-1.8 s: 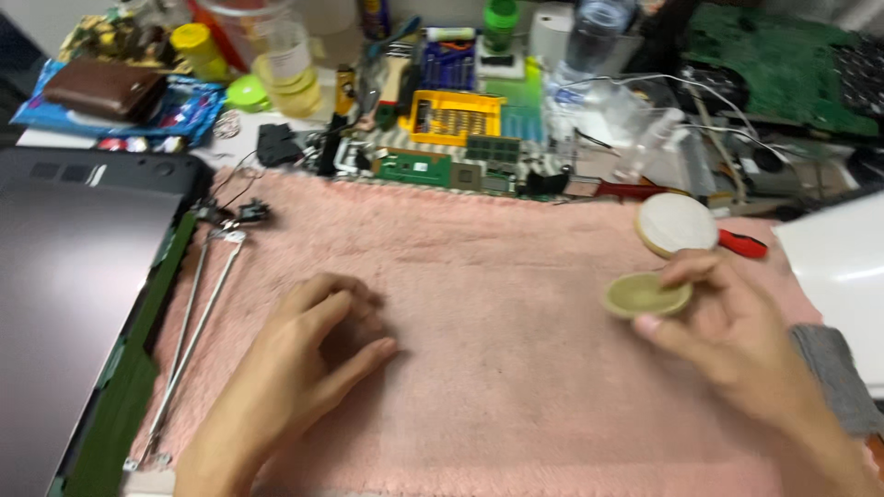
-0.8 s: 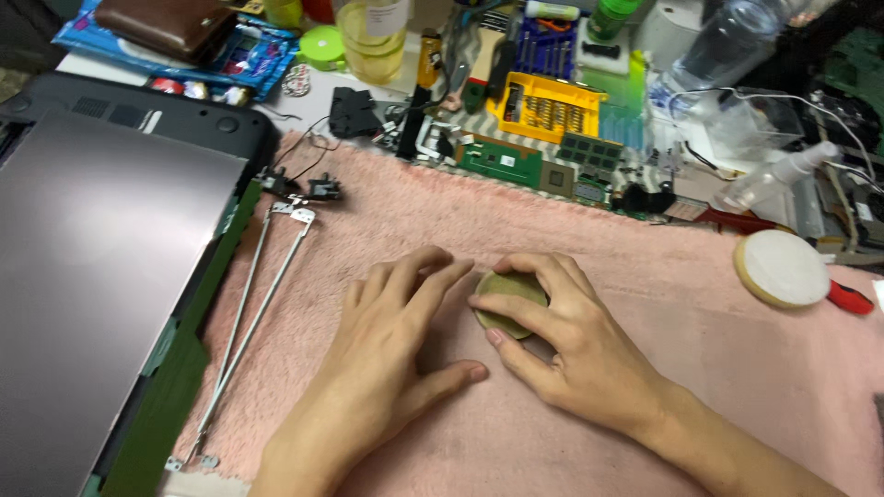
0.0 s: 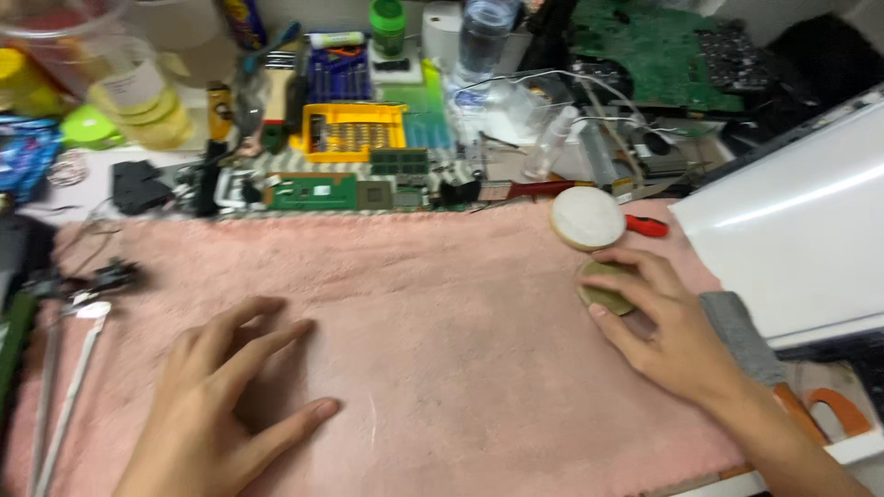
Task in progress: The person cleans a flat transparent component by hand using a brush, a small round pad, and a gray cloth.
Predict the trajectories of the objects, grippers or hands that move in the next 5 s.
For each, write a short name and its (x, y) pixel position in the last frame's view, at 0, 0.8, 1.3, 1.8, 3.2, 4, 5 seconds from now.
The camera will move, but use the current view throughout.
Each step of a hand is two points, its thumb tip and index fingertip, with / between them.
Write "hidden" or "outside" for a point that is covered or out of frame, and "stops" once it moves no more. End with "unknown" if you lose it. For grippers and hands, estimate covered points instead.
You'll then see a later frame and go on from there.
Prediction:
olive-green round pad: (608, 287) (388, 365) (613, 329) (316, 441) (631, 421) (372, 355) outside
left hand: (329, 416)/(309, 327) (347, 474)/(310, 314) (346, 471)/(309, 315) (302, 369)/(329, 342) (323, 420)/(325, 337) (311, 389)/(280, 284) (324, 381)/(322, 324)
right hand: (595, 310)/(581, 280) (379, 406)/(351, 376) (602, 343)/(589, 308) (297, 480)/(281, 445) (606, 455)/(591, 416) (352, 376)/(337, 335) outside

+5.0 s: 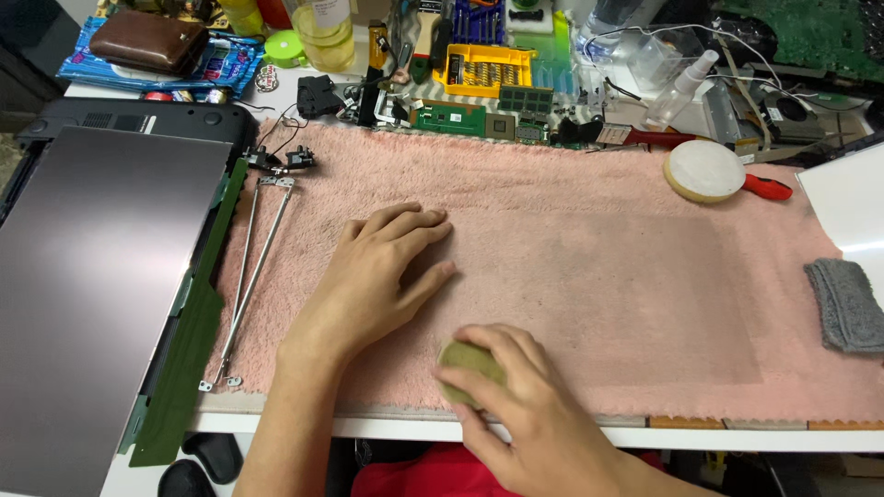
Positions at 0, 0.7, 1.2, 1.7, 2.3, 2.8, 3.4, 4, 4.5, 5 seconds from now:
olive-green round pad: (472, 374) (514, 303) (542, 231) (567, 369) (602, 310) (620, 236) (677, 274) (716, 373) (715, 315) (774, 318)
left hand: (451, 269)/(451, 227) (454, 277)/(458, 233) (491, 288)/(505, 243) (497, 292)/(499, 248) (541, 296)/(541, 245) (586, 303)/(589, 246) (598, 308)/(609, 247) (617, 327)/(615, 250) (615, 328)/(617, 249) (561, 266)/(564, 233)
right hand: (452, 400)/(438, 371) (492, 329)/(477, 298) (522, 250)/(512, 214) (548, 400)/(533, 362) (579, 333)/(566, 305) (599, 244)/(594, 206) (652, 282)/(650, 245) (693, 389)/(684, 344) (692, 320)/(689, 285) (822, 312)/(756, 270)

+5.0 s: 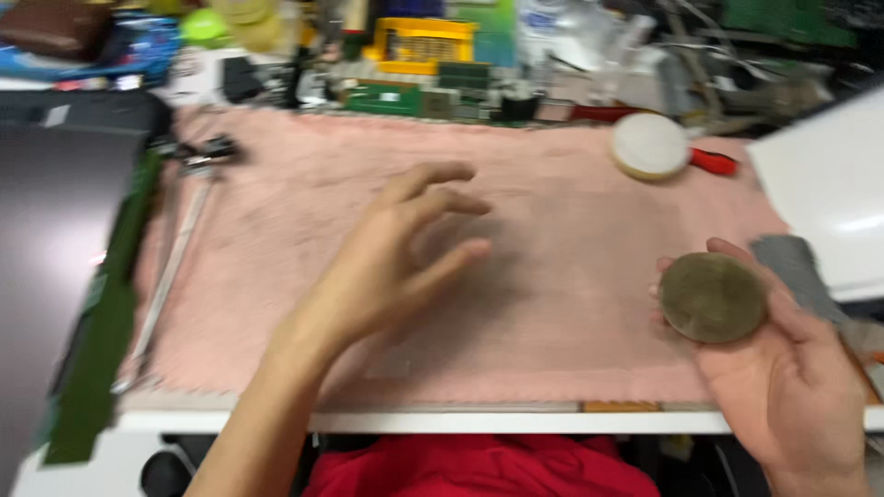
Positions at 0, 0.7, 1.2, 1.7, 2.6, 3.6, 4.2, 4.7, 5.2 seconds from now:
olive-green round pad: (711, 297) (388, 344) (400, 342) (513, 339) (462, 311) (661, 295) (397, 277) (666, 261) (414, 242)
left hand: (483, 250)/(489, 216) (338, 286)/(343, 268) (380, 281)/(378, 246) (384, 284)/(382, 247) (379, 380)/(379, 238) (386, 362)/(378, 235) (395, 349)/(382, 220) (395, 355)/(384, 219) (393, 369)/(354, 207)
right hand: (753, 289)/(697, 248) (370, 370)/(359, 324) (366, 380)/(356, 352) (495, 370)/(478, 347) (448, 343)/(432, 309) (641, 319)/(621, 278) (390, 307)/(369, 270) (647, 280)/(629, 244) (392, 273)/(379, 243)

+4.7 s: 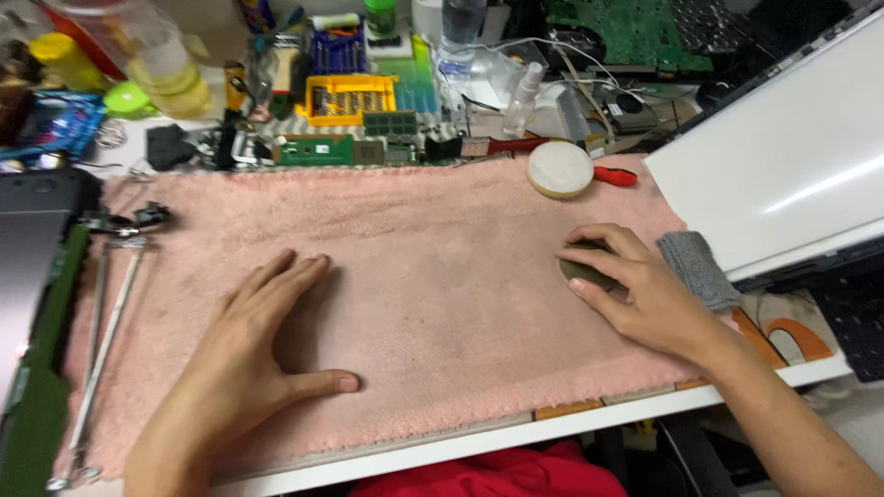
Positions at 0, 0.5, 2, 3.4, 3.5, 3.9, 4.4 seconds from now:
olive-green round pad: (591, 265) (360, 281) (471, 183) stops
white and yellow round sponge pad: (561, 170) (561, 170) (561, 170) (561, 170) (561, 170) (556, 167) (373, 261)
left hand: (355, 393)/(328, 263) (353, 407)/(296, 256) (315, 302)/(316, 259) (296, 276)/(315, 241) (293, 277)/(309, 241) (247, 274)/(249, 243) (300, 303)/(278, 277)
right hand: (575, 285)/(556, 255) (341, 313)/(325, 286) (528, 191)/(517, 165) (629, 200)/(629, 171) (601, 190)/(609, 156) (536, 185)/(548, 136) (374, 296)/(345, 254)

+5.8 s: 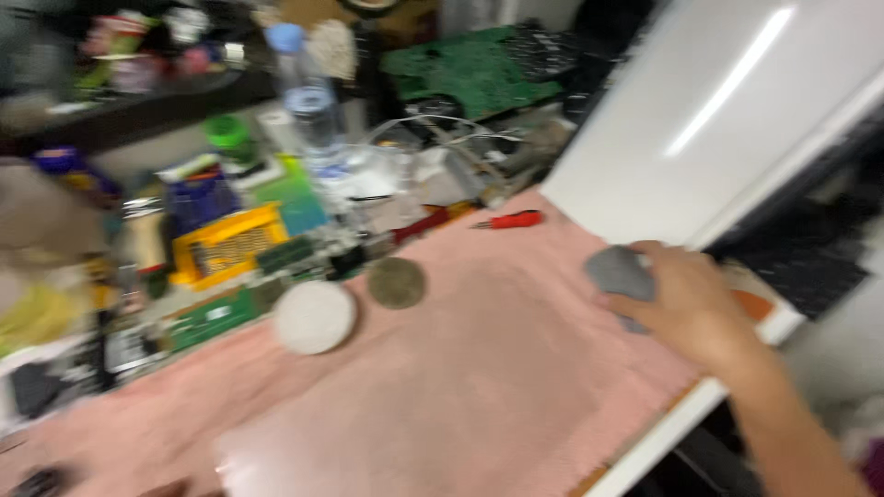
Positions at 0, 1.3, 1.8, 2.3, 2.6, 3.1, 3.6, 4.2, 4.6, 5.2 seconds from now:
folded gray cloth: (624, 283) (329, 422) (554, 284) (498, 417) (451, 470) (434, 464) (426, 476) outside outside outside
right hand: (604, 305)/(627, 255) (281, 429)/(294, 402) (521, 276)/(554, 271) (470, 387)/(440, 396) (432, 455)/(427, 392) (435, 485)/(421, 436) (422, 494)/(413, 454) outside/(443, 487) outside outside/(384, 485)

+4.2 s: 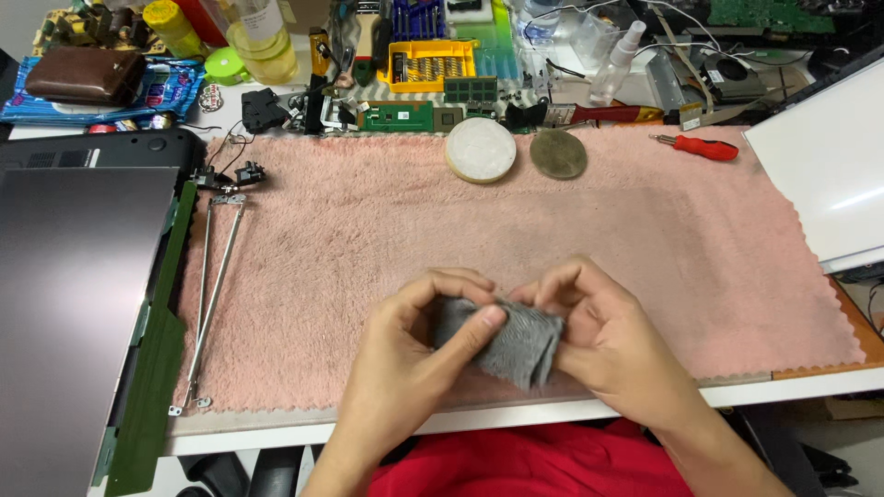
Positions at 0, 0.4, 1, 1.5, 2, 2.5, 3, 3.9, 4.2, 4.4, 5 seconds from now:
folded gray cloth: (500, 340) (478, 309) (499, 344) (515, 318) (497, 284) (386, 266) (573, 257) (389, 325) (516, 301) (629, 293) (585, 267)
left hand: (497, 315)/(492, 305) (475, 286)/(462, 288) (499, 304)/(483, 305) (459, 283)/(445, 247) (449, 286)/(456, 255) (369, 298)/(334, 209) (391, 321)/(375, 225) (352, 285)/(376, 225) (384, 284)/(372, 223) (374, 281)/(365, 219) (386, 289)/(398, 274)
right hand: (522, 345)/(542, 306) (506, 322)/(504, 335) (497, 338)/(488, 287) (482, 317)/(494, 304) (481, 265)/(506, 277) (371, 235)/(380, 224) (556, 234)/(563, 219) (391, 303)/(392, 277) (519, 285)/(518, 261) (628, 275)/(636, 261) (564, 250)/(568, 233)

